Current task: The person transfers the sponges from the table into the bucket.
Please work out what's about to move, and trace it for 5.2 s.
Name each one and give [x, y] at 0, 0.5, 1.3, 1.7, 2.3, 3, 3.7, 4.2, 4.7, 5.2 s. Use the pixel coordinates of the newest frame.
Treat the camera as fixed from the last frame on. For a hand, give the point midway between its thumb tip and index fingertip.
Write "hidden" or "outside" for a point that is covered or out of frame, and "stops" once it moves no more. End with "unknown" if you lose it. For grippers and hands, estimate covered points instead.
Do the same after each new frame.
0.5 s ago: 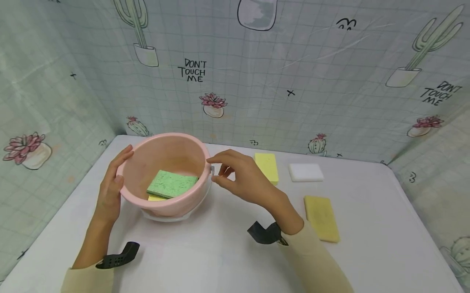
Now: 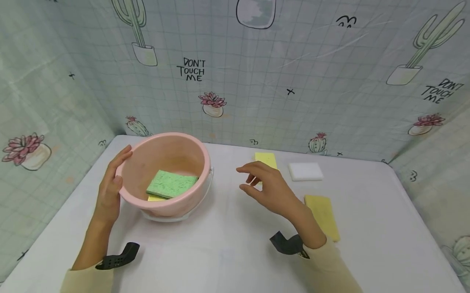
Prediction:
white sponge: [305, 171] [305, 171] [305, 171] [305, 171] [305, 171] [306, 169] [301, 167] [305, 161] [289, 148] [276, 142]
right hand: [238, 181] [278, 181] [316, 173] [329, 173] [319, 174] [317, 173] [311, 176] [312, 170] [301, 158] [288, 152]

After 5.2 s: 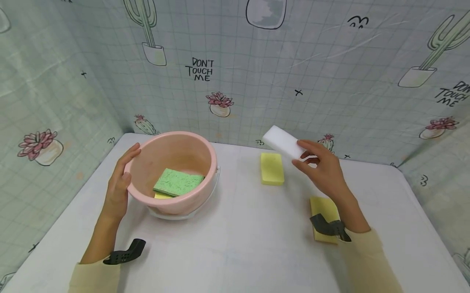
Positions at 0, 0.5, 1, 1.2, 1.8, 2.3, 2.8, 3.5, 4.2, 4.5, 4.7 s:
white sponge: [284, 143] [260, 133] [231, 132] [222, 133] [193, 148] [183, 155] [181, 155] [181, 166] stops
right hand: [295, 153] [273, 145] [244, 142] [236, 143] [210, 155] [196, 160] [193, 159] [194, 155] [220, 157] [245, 161] [265, 163]

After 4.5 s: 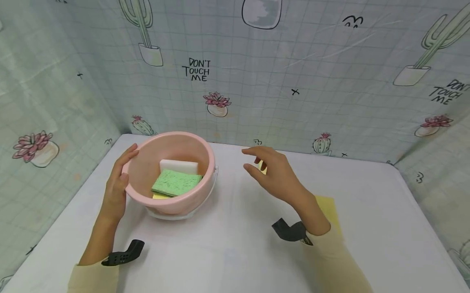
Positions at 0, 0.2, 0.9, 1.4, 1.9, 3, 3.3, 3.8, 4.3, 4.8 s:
dark yellow sponge: [329, 212] [329, 212] [329, 212] [329, 212] [322, 219] [300, 220] [301, 220] [296, 223] [291, 222] [286, 205]
right hand: [243, 160] [262, 162] [316, 190] [332, 201] [329, 206] [310, 211] [305, 215] [301, 220] [302, 221] [299, 209]

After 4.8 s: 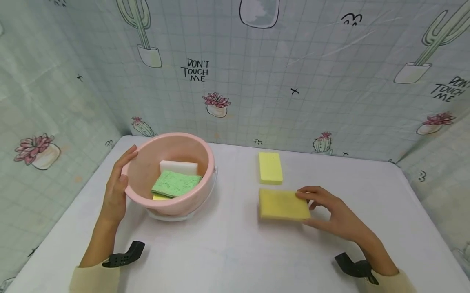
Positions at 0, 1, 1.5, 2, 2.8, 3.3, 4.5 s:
dark yellow sponge: [284, 205] [226, 171] [187, 164] [172, 172] [166, 181] [172, 181] [172, 181]
right hand: [299, 209] [244, 176] [206, 167] [181, 170] [178, 179] [179, 168] [248, 163]

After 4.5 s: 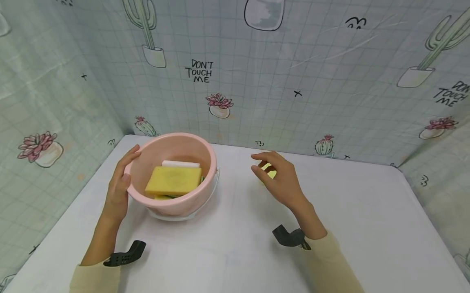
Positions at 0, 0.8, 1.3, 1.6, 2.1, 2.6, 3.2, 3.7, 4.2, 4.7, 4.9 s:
pale yellow sponge: [270, 170] [270, 170] [273, 168] [273, 167] [271, 168] [265, 172] [267, 173] [265, 176] [264, 178] [260, 176] [260, 173]
right hand: [250, 164] [271, 172] [272, 173] [269, 175] [271, 176] [272, 179] [271, 180] [270, 180] [269, 179] [268, 177] [268, 175]

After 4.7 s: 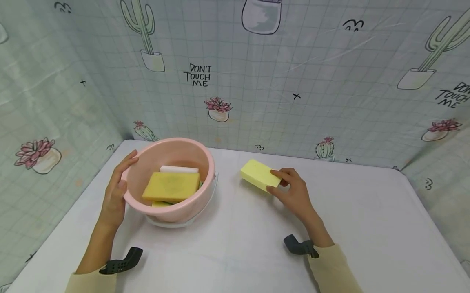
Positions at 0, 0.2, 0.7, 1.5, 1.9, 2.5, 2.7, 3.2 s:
pale yellow sponge: [261, 176] [260, 173] [262, 167] [228, 154] [209, 154] [174, 166] [170, 172] [162, 177]
right hand: [268, 181] [268, 178] [271, 173] [239, 162] [221, 160] [186, 171] [179, 174] [172, 178]

